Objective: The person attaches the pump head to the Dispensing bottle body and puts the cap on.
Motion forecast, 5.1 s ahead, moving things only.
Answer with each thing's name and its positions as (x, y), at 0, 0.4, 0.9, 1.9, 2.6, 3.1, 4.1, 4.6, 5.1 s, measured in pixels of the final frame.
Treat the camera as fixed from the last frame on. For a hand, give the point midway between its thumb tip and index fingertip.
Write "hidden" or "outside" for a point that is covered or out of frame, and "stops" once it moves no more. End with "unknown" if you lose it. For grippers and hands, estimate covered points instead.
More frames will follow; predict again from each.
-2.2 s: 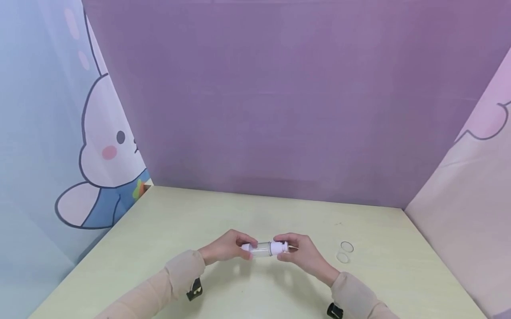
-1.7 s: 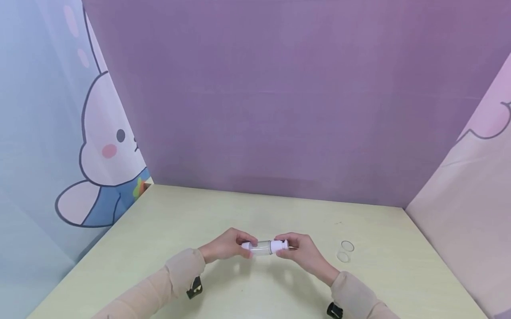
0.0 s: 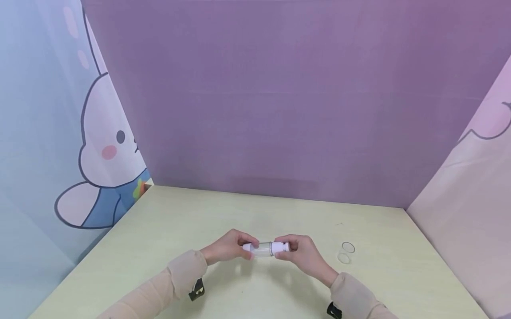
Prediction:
white pump head: (280, 248) (279, 246) (280, 247) (275, 240) stops
right hand: (273, 250) (272, 248) (274, 248) (282, 248) (335, 256) (357, 263) (343, 251) (343, 248) (341, 240)

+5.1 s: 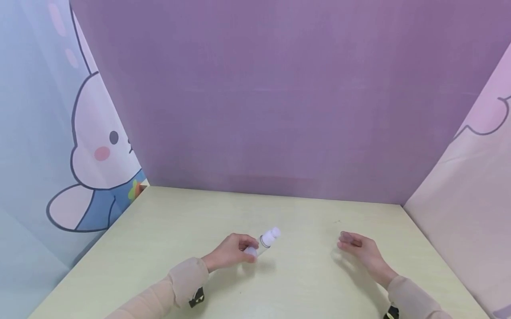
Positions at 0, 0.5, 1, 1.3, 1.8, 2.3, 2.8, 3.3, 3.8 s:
clear dispensing bottle body: (256, 248) (256, 249) (257, 249) (257, 249) (260, 251) (264, 251) (267, 252) (268, 251) (274, 247)
white pump head: (271, 237) (270, 237) (271, 237) (272, 239) (275, 239) (279, 241) (281, 241) (282, 240) (286, 233)
clear plastic cap: (343, 242) (338, 237) (335, 233) (329, 231) (318, 227) (306, 224) (295, 229) (284, 236) (286, 233)
left hand: (256, 253) (255, 254) (256, 254) (256, 254) (259, 254) (263, 256) (265, 256) (267, 256) (274, 251)
right hand: (339, 238) (334, 232) (333, 228) (329, 226) (317, 223) (305, 221) (296, 225) (286, 230) (283, 229)

